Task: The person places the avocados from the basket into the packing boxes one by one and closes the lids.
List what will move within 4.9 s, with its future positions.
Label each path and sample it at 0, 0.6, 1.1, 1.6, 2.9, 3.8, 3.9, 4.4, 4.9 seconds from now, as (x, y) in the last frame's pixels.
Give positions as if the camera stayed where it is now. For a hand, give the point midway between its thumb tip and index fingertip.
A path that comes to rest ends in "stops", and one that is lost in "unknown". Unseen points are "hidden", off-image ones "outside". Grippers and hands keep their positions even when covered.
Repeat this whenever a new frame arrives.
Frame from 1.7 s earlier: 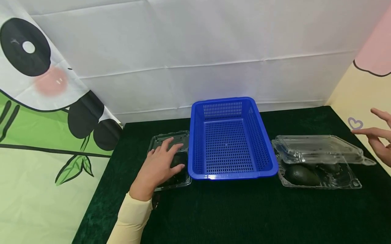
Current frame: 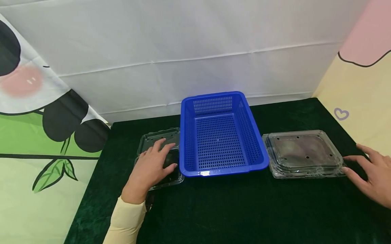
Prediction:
right hand: (337, 161) (334, 169) (337, 171) (337, 172) (316, 153) (266, 178) (266, 177) (269, 176) (271, 179)

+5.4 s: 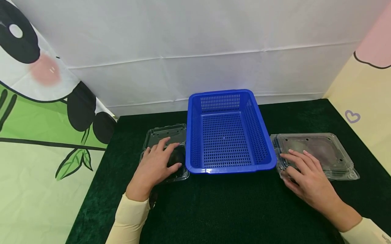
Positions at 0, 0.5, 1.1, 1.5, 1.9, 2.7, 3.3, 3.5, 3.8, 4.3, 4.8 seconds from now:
right hand: (277, 179) (276, 180) (277, 180) (281, 173) (290, 166) (293, 168) stops

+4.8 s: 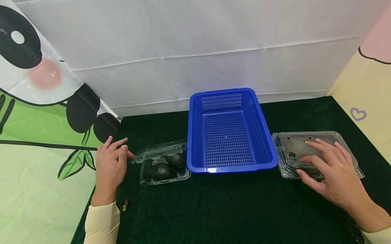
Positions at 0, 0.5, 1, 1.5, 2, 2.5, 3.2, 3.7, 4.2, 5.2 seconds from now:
left hand: (126, 151) (134, 164) (137, 172) (138, 177) (137, 183) (136, 186) (134, 179) (137, 184) (160, 181) unknown

